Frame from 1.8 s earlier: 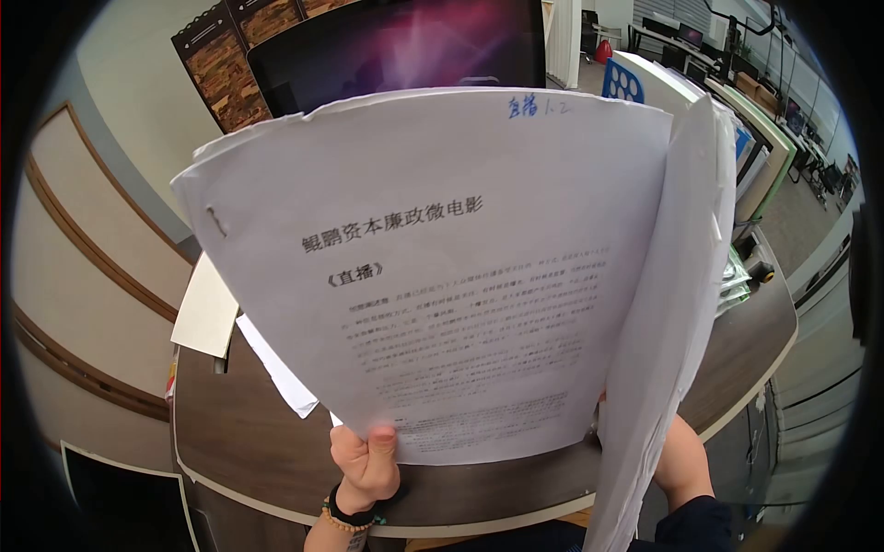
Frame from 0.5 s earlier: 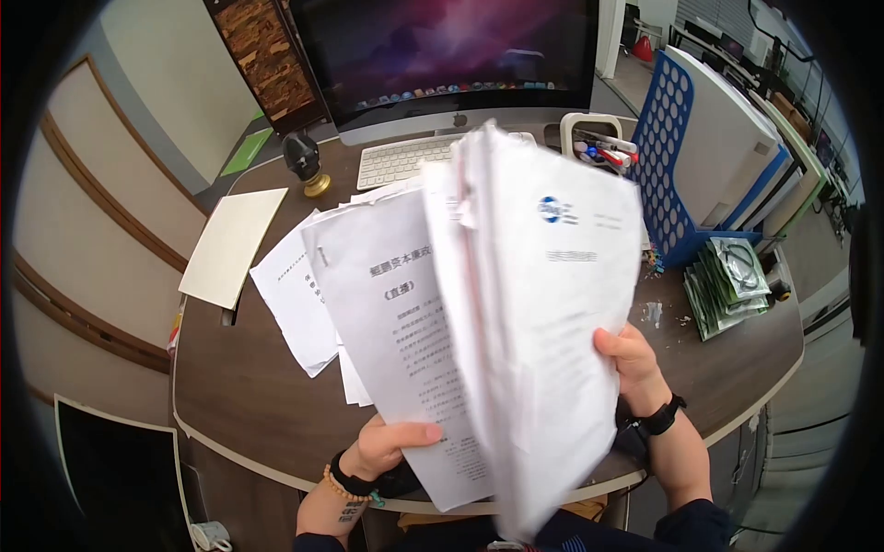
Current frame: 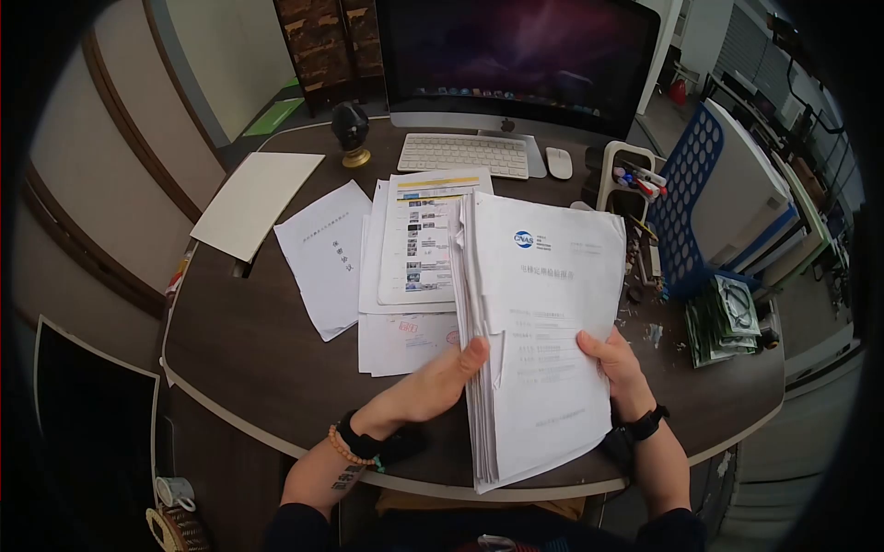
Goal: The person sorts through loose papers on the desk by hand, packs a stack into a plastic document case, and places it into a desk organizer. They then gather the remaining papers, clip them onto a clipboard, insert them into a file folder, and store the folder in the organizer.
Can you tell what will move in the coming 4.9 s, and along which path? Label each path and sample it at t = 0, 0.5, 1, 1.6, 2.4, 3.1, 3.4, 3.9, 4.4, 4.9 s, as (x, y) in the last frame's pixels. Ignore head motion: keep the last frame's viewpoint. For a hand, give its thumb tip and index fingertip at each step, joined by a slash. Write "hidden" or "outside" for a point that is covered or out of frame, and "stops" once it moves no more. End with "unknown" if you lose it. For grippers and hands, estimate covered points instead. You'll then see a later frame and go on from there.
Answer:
thick stack of documents: (539, 338) (608, 308) (562, 308) (587, 292) (598, 326) (679, 316) (687, 311) (694, 324) (684, 343) (688, 350)
yellow-banded storyboard sheet: (425, 237) (449, 239) (446, 242) (493, 250) (489, 311) (476, 313) (494, 306) (511, 312) (502, 327) (502, 330)
left hand: (479, 334)/(501, 334) (418, 260)/(384, 240) (394, 234)/(390, 245) (445, 290)/(442, 275) (454, 393)/(483, 356) (414, 350)/(454, 328) (398, 346)/(445, 312) (390, 337)/(435, 298) (379, 331)/(420, 295) (374, 329)/(417, 296)
right hand: (582, 336)/(568, 311) (619, 327)/(591, 301) (596, 317)/(579, 295) (618, 320)/(600, 294) (613, 329)/(583, 307) (609, 312)/(575, 309) (610, 305)/(579, 303) (633, 312)/(610, 318) (627, 334)/(616, 351) (626, 331)/(617, 352)

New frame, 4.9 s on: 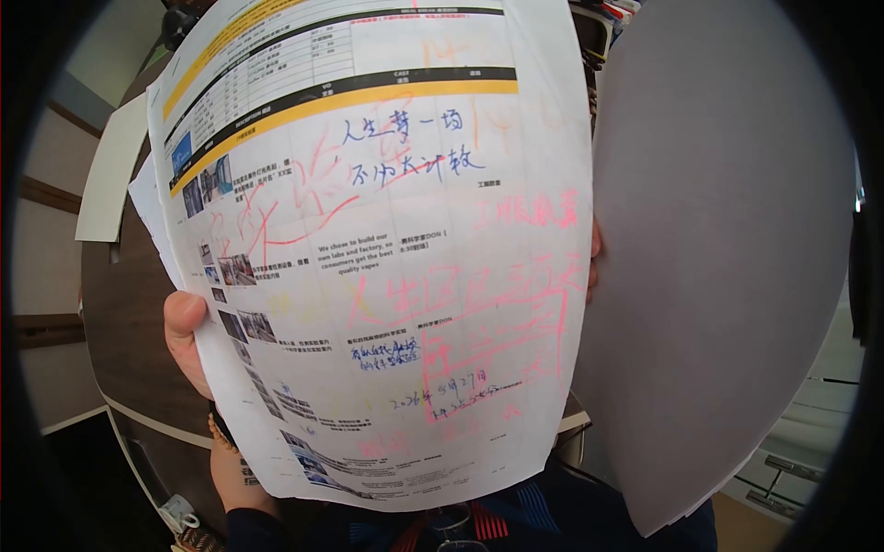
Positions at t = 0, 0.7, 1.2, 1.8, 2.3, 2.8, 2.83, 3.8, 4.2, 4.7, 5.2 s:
thick stack of documents: (718, 262) (701, 264) (696, 261) (692, 255) (424, 225) (423, 271) (434, 265) (521, 197) (520, 198) (664, 226) (674, 233)
yellow-banded storyboard sheet: (380, 248) (364, 260) (354, 275) (343, 283) (266, 260) hidden hidden hidden hidden hidden hidden
script page with mid-page title: (185, 145) (185, 145) (185, 145) (185, 145) (185, 145) (185, 145) (185, 145) (265, 175) (297, 204) (220, 203) (175, 244)
left hand: (187, 301)/(237, 220) (187, 304)/(239, 224) (180, 299)/(238, 226) (172, 321)/(241, 226) (272, 289)/(330, 240) (272, 250)/(320, 189) (260, 240)/(293, 175) (225, 226)/(240, 201) (254, 211)/(275, 206) (185, 324)/(213, 242) (175, 319)/(213, 246)
right hand: (611, 218)/(600, 255) (604, 224)/(596, 253) (595, 238)/(593, 251) (600, 233)/(585, 243) (521, 217)/(490, 190) (497, 244)/(474, 215) (495, 244)/(474, 217) (562, 204)/(525, 168) (566, 202)/(525, 172) (605, 213)/(534, 182) (627, 209)/(571, 186)

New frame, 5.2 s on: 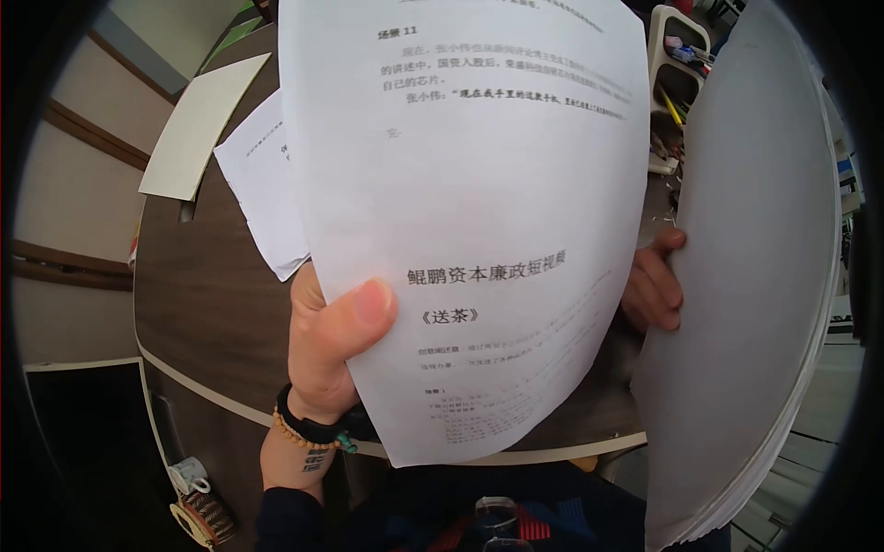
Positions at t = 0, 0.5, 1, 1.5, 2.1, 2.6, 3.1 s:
thick stack of documents: (746, 283) (742, 291) (740, 308) (729, 310) (725, 319) (738, 325) (733, 325)
script page with mid-page title: (477, 221) (468, 241) (469, 260) (460, 252) (459, 235) (471, 223) (472, 230)
left hand: (351, 295)/(402, 228) (300, 282)/(386, 227) (319, 266)/(395, 253) (313, 253)/(371, 232) (290, 233)/(367, 203) (306, 212)/(377, 189) (323, 204)/(397, 191)
right hand: (710, 257)/(678, 233) (698, 256)/(677, 239) (686, 264)/(677, 253) (678, 267)/(677, 259) (680, 279)/(680, 287) (699, 293)/(688, 303) (687, 284)/(687, 295)

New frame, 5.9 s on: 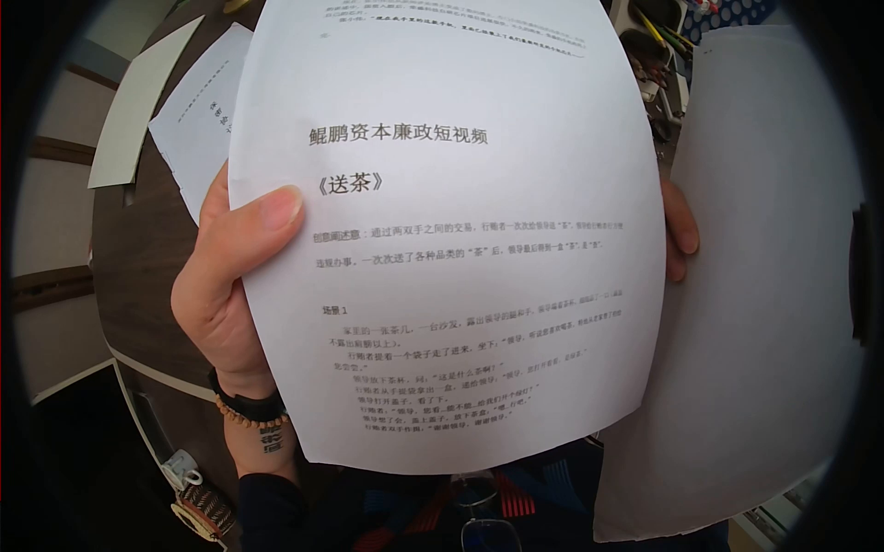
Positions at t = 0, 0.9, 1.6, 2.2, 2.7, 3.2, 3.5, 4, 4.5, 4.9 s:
thick stack of documents: (746, 297) (743, 299) (742, 301) (596, 170) (553, 189) (508, 230) (588, 164) (761, 192) (797, 185) (793, 198)
script page with mid-page title: (442, 172) (440, 179) (441, 182) (327, 119) outside hidden hidden hidden hidden hidden
invoice sheet with red stamps: hidden hidden hidden (205, 220) (205, 220) (205, 220) (351, 123) (356, 57) (467, 85) (456, 126)
left hand: (236, 195)/(300, 128) (251, 210)/(307, 134) (251, 213)/(309, 138) (372, 339)/(408, 292) (337, 242)/(411, 135) (367, 155)/(393, 159) (299, 144)/(245, 126) (254, 117)/(271, 83) (224, 170)/(249, 91) (203, 176)/(247, 101)
right hand: (685, 250)/(685, 246) (689, 252)/(693, 252) (690, 259)/(689, 255) (656, 225)/(596, 162) (621, 213)/(581, 155) (582, 220)/(554, 188) (632, 177)/(594, 141) (744, 199)/(657, 151) (706, 197)/(660, 210) (679, 218)/(627, 229)

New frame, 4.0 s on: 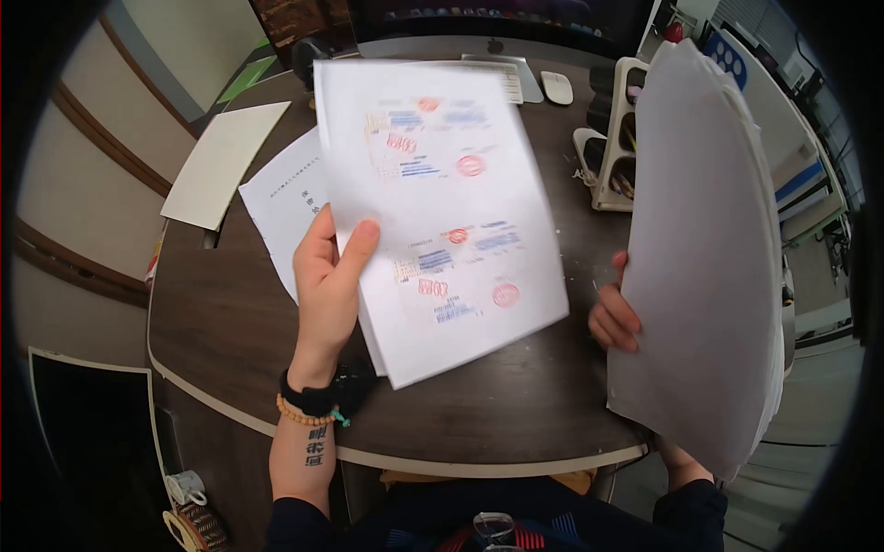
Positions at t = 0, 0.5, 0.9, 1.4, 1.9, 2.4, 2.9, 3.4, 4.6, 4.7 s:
thick stack of documents: (698, 262) (729, 245) (729, 257) (727, 258) (728, 258) (726, 255) (722, 261) (721, 261) (733, 277) (734, 279)
invoice sheet with red stamps: (439, 214) (489, 232) (484, 250) (477, 258) (476, 259) (478, 254) (472, 256) (472, 260) (490, 238) (493, 239)
left hand: (373, 227)/(379, 205) (367, 256)/(373, 212) (353, 255)/(368, 216) (359, 251)/(374, 217) (360, 251)/(375, 218) (358, 258)/(370, 219) (364, 273)/(374, 225) (356, 271)/(365, 226) (376, 335)/(373, 251) (379, 336)/(374, 255)
right hand: (690, 272)/(612, 253) (666, 278)/(619, 293) (649, 299)/(602, 311) (641, 306)/(594, 317) (640, 307)/(594, 315) (646, 298)/(600, 304) (644, 295)/(601, 299) (643, 297)/(601, 300) (647, 282)/(611, 275) (649, 285)/(613, 277)

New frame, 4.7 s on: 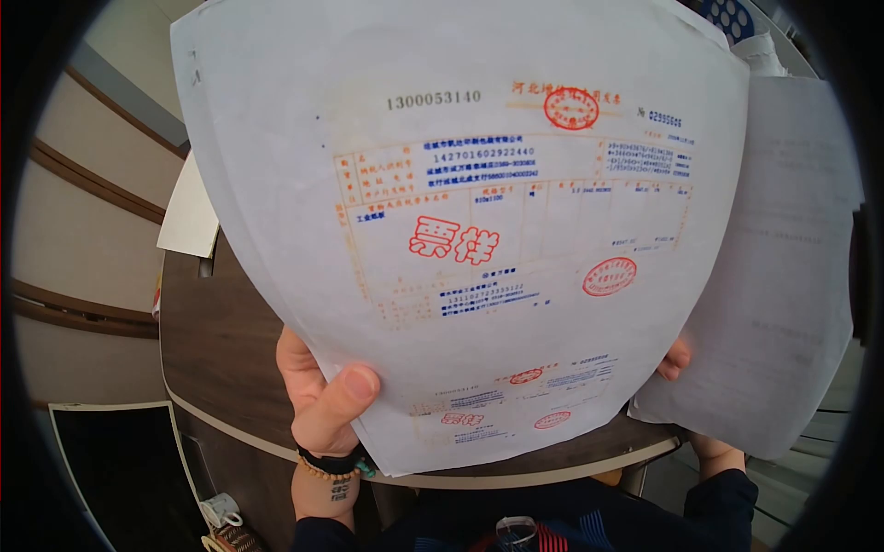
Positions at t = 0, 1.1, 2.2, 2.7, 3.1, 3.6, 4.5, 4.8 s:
thick stack of documents: (773, 262) (709, 245) (767, 300) (770, 305) (777, 307) (773, 298) (781, 297) (784, 296)
invoice sheet with red stamps: (483, 255) (528, 260) hidden hidden hidden hidden hidden hidden
script page with numbered scenes: hidden (370, 124) (538, 267) (515, 246) (523, 249) (531, 255) (543, 249) (545, 245)
left hand: (355, 392)/(343, 288) (430, 316)/(424, 242) (398, 426)/(414, 280) (420, 400)/(422, 284) (424, 404)/(423, 293) (424, 415)/(428, 297) (412, 408)/(432, 280) (420, 402)/(432, 275)
right hand: (679, 271)/(638, 266) (680, 238)/(661, 267) (697, 253)/(674, 276) (638, 258)/(621, 280) (648, 259)/(633, 282) (655, 235)/(637, 259) (699, 231)/(679, 250) (703, 229)/(683, 248)

